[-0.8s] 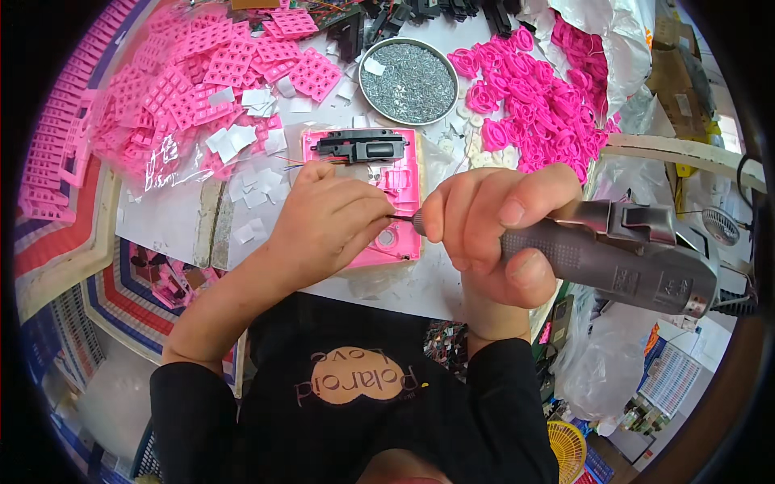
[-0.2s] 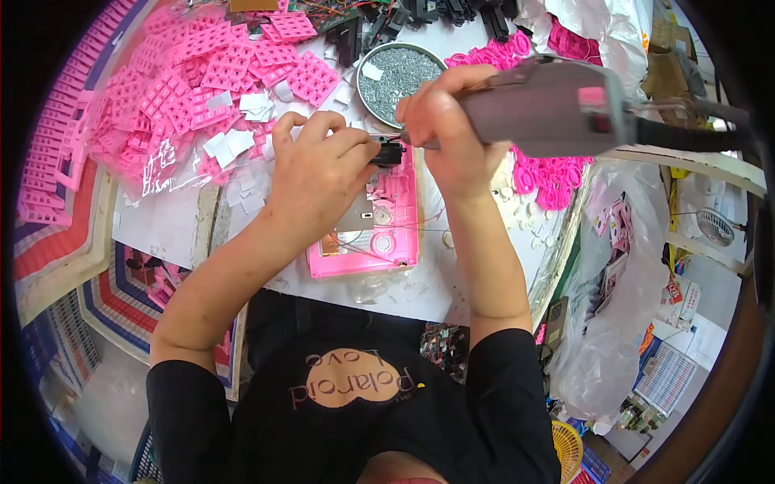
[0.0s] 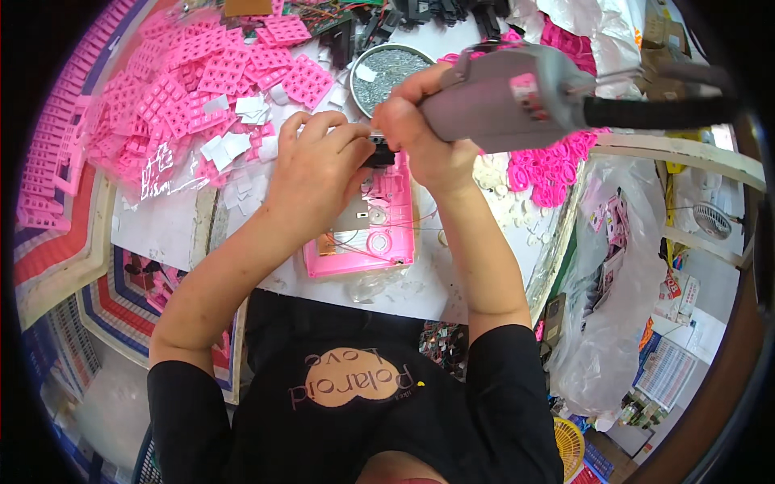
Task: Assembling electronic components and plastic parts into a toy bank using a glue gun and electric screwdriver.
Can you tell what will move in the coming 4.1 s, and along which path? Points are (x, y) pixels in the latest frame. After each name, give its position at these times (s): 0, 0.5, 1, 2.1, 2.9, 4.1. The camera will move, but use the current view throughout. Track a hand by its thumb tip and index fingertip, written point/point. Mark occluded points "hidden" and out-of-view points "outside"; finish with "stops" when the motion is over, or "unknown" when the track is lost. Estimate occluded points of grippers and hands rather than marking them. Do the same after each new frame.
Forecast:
grey electric screwdriver: (490, 103) (582, 84) stops
pink toy bank panel with electronics: (358, 208) (198, 305) hidden hidden hidden hidden
magenta plastic dial knob: hidden (482, 142) (364, 243) (370, 213) (364, 210) hidden
left hand: (360, 167)/(369, 145) (160, 298)/(154, 263) (362, 256)/(354, 244) (125, 28)/(113, 34) unknown
right hand: (383, 103)/(394, 95) (480, 148)/(474, 118) (384, 244)/(379, 224) (380, 199)/(382, 190) (531, 200)/(543, 190) (389, 267)/(408, 205)

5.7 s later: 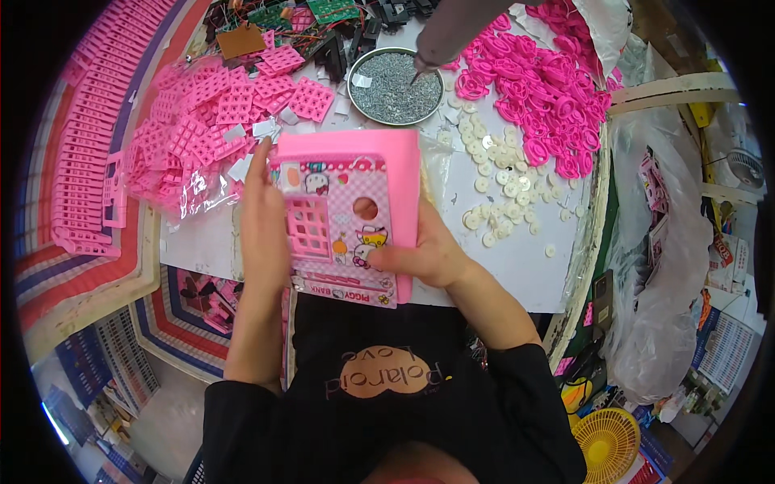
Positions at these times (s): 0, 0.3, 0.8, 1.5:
pink toy bank panel with keypad grid: (349, 212) (330, 187) (323, 182) (353, 180)
Hello Kitty piggy bank sticker: (337, 230) (321, 205) (317, 203) (347, 199)
left hand: (308, 191)/(267, 146) (245, 170)/(258, 149) (235, 165)/(265, 155) (274, 212)/(294, 214)
right hand: (362, 263)/(353, 197) (372, 283)/(359, 199) (374, 276)/(362, 210) (388, 256)/(387, 200)

